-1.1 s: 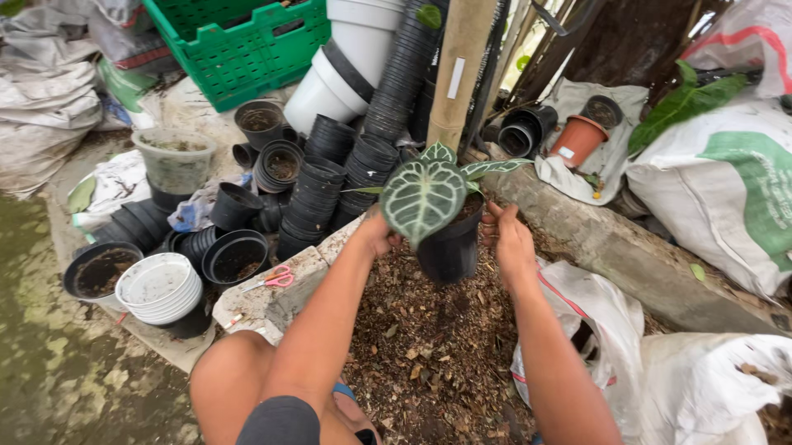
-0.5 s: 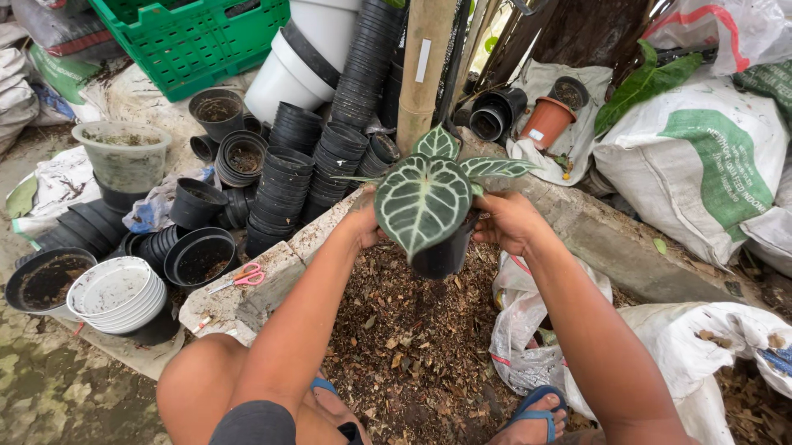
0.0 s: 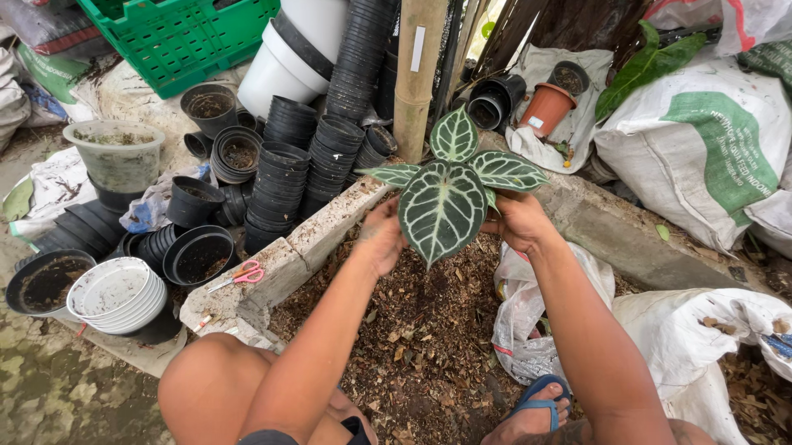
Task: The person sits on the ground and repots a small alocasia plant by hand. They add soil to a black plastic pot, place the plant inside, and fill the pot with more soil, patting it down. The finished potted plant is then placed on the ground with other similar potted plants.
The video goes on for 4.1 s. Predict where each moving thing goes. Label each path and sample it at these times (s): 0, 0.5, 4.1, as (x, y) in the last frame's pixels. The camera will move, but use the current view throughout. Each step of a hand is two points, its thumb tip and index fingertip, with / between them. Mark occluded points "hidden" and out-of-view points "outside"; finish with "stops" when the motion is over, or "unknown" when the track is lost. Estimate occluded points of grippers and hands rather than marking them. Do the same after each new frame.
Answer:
black pot with small white-veined alocasia: (448, 201) (419, 201) outside
left hand: (417, 207)/(415, 197) (379, 208)/(391, 207) outside
right hand: (483, 193)/(476, 182) (449, 201)/(447, 189) unknown

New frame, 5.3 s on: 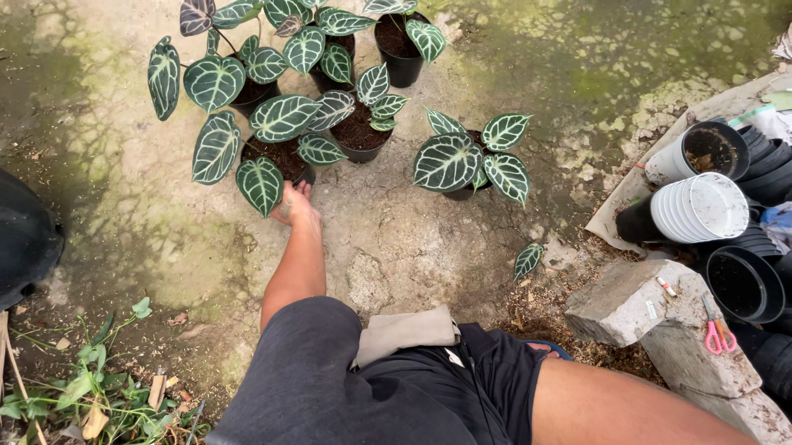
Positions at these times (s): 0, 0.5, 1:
left hand: (287, 180)/(283, 187) (279, 182)/(276, 188) (310, 181)/(310, 182)

